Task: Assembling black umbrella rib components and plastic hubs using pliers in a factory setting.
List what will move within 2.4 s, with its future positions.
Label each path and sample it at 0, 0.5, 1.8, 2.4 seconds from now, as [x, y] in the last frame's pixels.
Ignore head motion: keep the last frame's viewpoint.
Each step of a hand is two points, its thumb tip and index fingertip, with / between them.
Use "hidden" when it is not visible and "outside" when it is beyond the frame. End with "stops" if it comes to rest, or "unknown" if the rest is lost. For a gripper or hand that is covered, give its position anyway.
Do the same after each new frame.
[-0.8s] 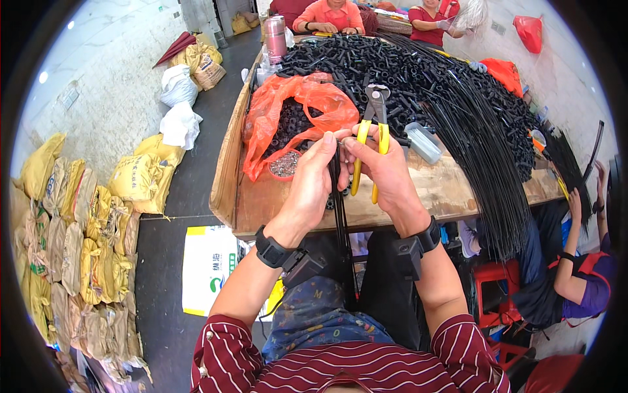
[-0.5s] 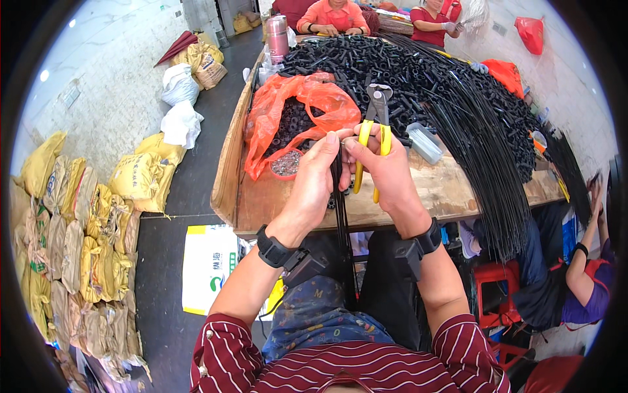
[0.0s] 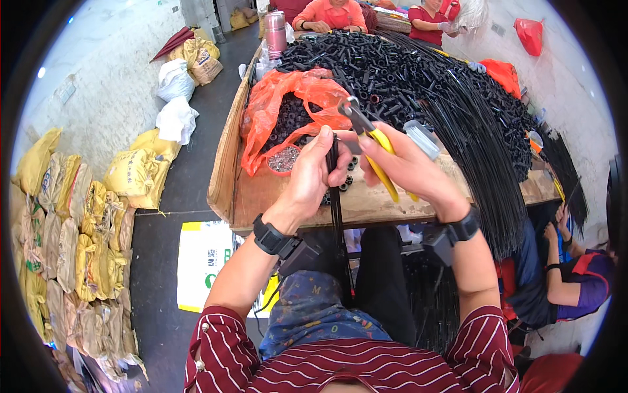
yellow-handled pliers: [376, 140] [388, 162] [402, 157] [424, 175]
black umbrella rib bundle with hub: [338, 216] [338, 214] [344, 219] [353, 200]
left hand: [324, 126]/[354, 137] [331, 127]/[353, 145] [343, 130]/[367, 153] [364, 260]/[363, 265]
right hand: [360, 145]/[363, 150] [376, 166]/[379, 176] [393, 163]/[381, 146] [420, 178]/[428, 164]

